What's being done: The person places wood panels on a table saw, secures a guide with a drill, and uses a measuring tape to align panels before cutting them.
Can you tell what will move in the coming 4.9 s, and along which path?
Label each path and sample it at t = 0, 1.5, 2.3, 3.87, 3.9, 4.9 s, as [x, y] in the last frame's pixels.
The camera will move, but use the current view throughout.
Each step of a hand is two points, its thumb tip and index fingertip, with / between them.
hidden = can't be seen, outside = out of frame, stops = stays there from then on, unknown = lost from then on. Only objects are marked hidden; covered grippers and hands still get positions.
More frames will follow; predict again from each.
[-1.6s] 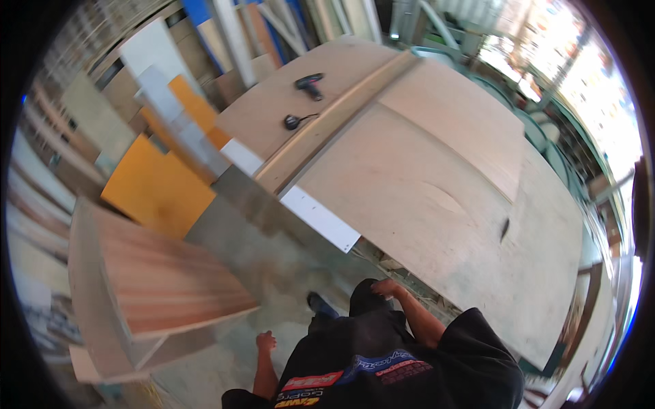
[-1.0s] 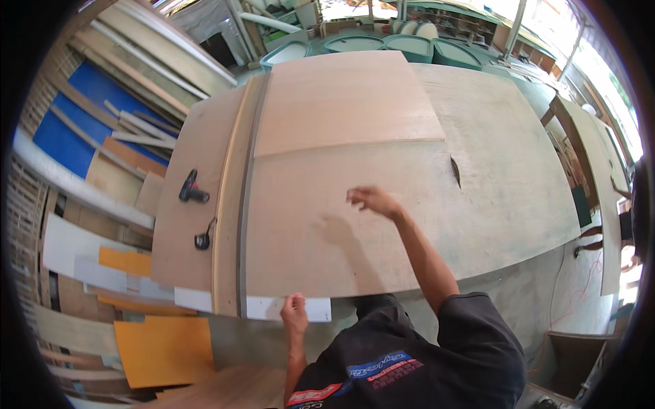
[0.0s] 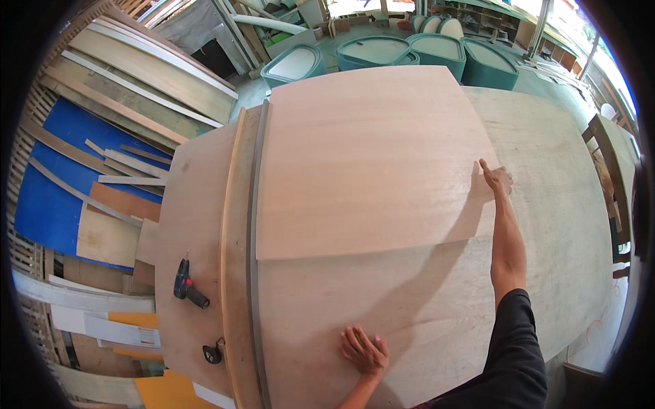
square plywood panel: [368, 164] [490, 333] [593, 296] [591, 265] stops
left hand: [379, 341]/[357, 328] [360, 369]/[365, 355] [563, 276]/[549, 280] outside outside [397, 407]/outside
right hand: [481, 162]/[505, 172] outside unknown

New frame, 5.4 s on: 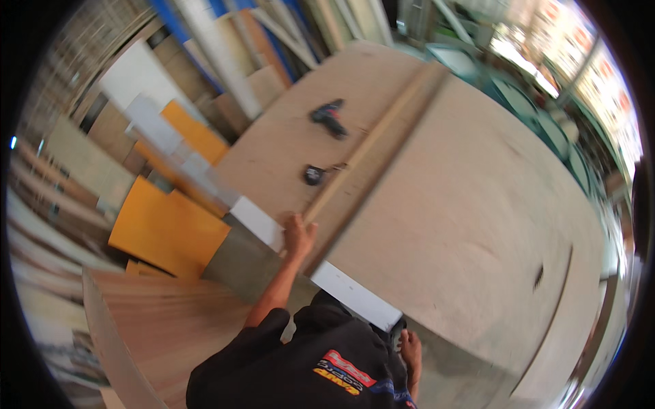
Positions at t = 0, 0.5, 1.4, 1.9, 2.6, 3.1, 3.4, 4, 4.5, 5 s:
left hand: [315, 224]/[299, 216] [318, 222]/[310, 222] [321, 218]/[313, 214] [321, 218]/[312, 214] [344, 214]/[336, 212] [349, 216]/[341, 212] [347, 218]/[342, 215] [335, 224]/[328, 223] [330, 223]/[321, 224] [323, 226]/[313, 228]
right hand: [404, 330]/[401, 334] [398, 319]/[395, 321] [379, 284]/[382, 289] [375, 279]/[379, 287] [404, 223]/[413, 231] [359, 168]/[364, 149] [355, 167]/[360, 150] [309, 185]/[316, 157] [317, 154]/[325, 141] [330, 132]/[344, 111]

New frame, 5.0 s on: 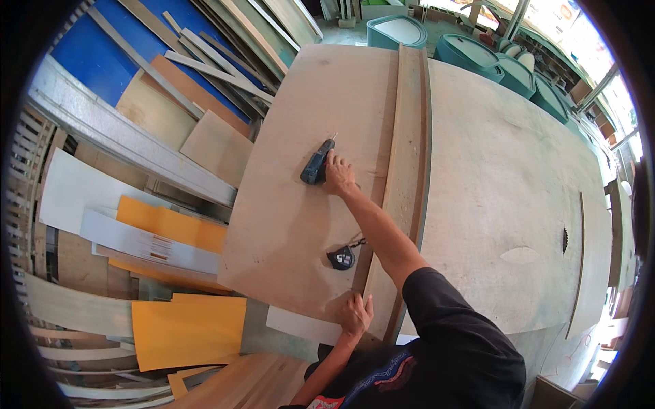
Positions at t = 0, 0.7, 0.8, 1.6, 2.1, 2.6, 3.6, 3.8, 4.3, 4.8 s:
cordless drill: [320, 165] [435, 258] [438, 270] [414, 270] [413, 265] [416, 263] [429, 126] [427, 123] stops
left hand: [370, 296]/[359, 301] [372, 288]/[362, 293] [373, 288]/[363, 292] [375, 288]/[366, 291] [375, 290]/[365, 293] [374, 290]/[365, 292] [380, 259]/[366, 243] stops
right hand: [326, 183]/[330, 150] [422, 256]/[428, 246] [426, 270]/[430, 260] [408, 270]/[416, 268] [412, 271]/[416, 264] [417, 269]/[420, 261] [418, 131]/[424, 131] [417, 129]/[425, 132] [422, 134]/[426, 134] [422, 135]/[425, 133]

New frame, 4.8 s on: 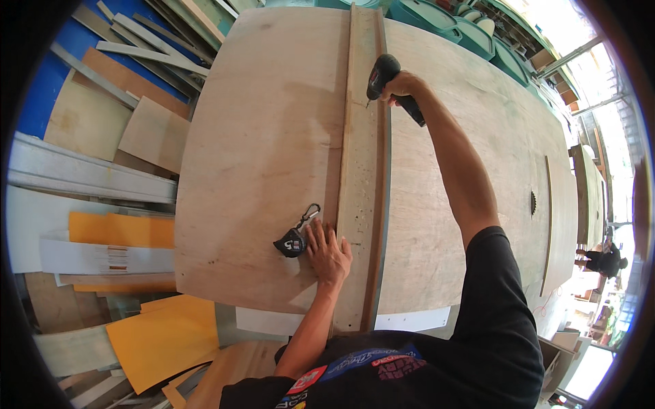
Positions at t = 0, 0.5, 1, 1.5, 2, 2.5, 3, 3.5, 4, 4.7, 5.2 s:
cordless drill: [390, 84] [445, 263] [433, 360] [404, 376] [392, 385] [448, 370] [500, 338] [472, 330] [418, 265] [414, 260] hidden
long wooden saw guide with white crosspiece: [365, 158] [341, 161] [342, 145] [435, 173] [452, 184] [488, 199] [495, 195] stops
black tape measure: [291, 243] [291, 243] [291, 243] [291, 243] [291, 243] [291, 243] [291, 243] [291, 243] hidden hidden [482, 363]
left hand: [343, 239]/[328, 224] [336, 233]/[324, 228] [338, 208]/[323, 215] [447, 218]/[433, 220] [461, 224]/[450, 227] [491, 233]/[481, 236] [483, 240]/[472, 249] [370, 292]/[368, 292] [274, 213]/[254, 211] [406, 210]/[393, 194] [471, 346]/[470, 339]
right hand: [384, 99]/[386, 97] [433, 265]/[441, 258] [431, 355]/[429, 357] [402, 372]/[400, 374] [389, 381]/[387, 382] [443, 369]/[441, 372] [495, 341]/[504, 332] [467, 342]/[480, 318] [417, 270]/[419, 251] [420, 280]/[425, 269] [449, 354]/[445, 354]

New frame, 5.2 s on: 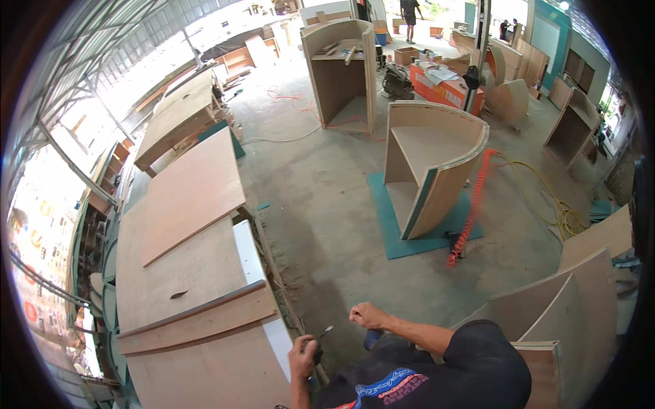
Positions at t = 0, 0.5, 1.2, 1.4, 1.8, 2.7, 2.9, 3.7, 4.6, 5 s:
black tape measure: [313, 353] [402, 295] [400, 228] [409, 218] [401, 216] [391, 172] [388, 173] [393, 168] [379, 136] [374, 109]
left hand: [314, 342]/[311, 338] [396, 321]/[392, 310] [369, 231]/[368, 236] [345, 197]/[347, 204] [338, 195]/[339, 205] [335, 229]/[331, 235] [331, 238]/[326, 245] [336, 230]/[332, 236] [343, 224]/[339, 230] [323, 229]/[320, 232]
right hand: [351, 317]/[354, 317] [382, 299]/[374, 301] [387, 263]/[383, 261] [395, 262]/[392, 262] [395, 240]/[393, 243] [386, 198]/[383, 201] [383, 198]/[380, 203] [385, 194]/[382, 199] [373, 176]/[369, 176] [365, 146]/[361, 147]

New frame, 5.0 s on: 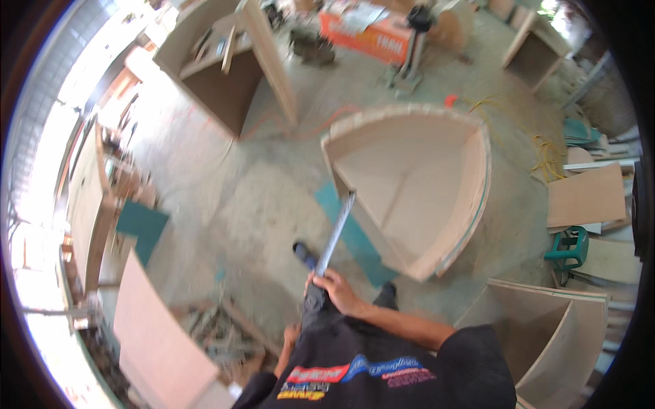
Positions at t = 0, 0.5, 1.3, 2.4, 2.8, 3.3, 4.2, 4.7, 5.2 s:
black tape measure: [314, 294] [290, 203] [300, 176] [280, 188] [277, 179] [278, 178] [277, 178] [278, 181] [271, 183]
left hand: [304, 323]/[302, 323] [236, 212]/[237, 216] [321, 117]/[313, 125] [325, 155]/[324, 157] [325, 151]/[322, 155] [328, 150]/[324, 155] [327, 152]/[324, 154] [331, 154]/[329, 159] [310, 157]/[304, 158]
right hand: [314, 278]/[309, 279] [289, 186]/[285, 189] [306, 159]/[312, 158] [292, 182]/[289, 185] [288, 177]/[286, 180] [290, 175]/[288, 178] [290, 176]/[288, 180] [292, 176]/[291, 181] [274, 172]/[285, 181]

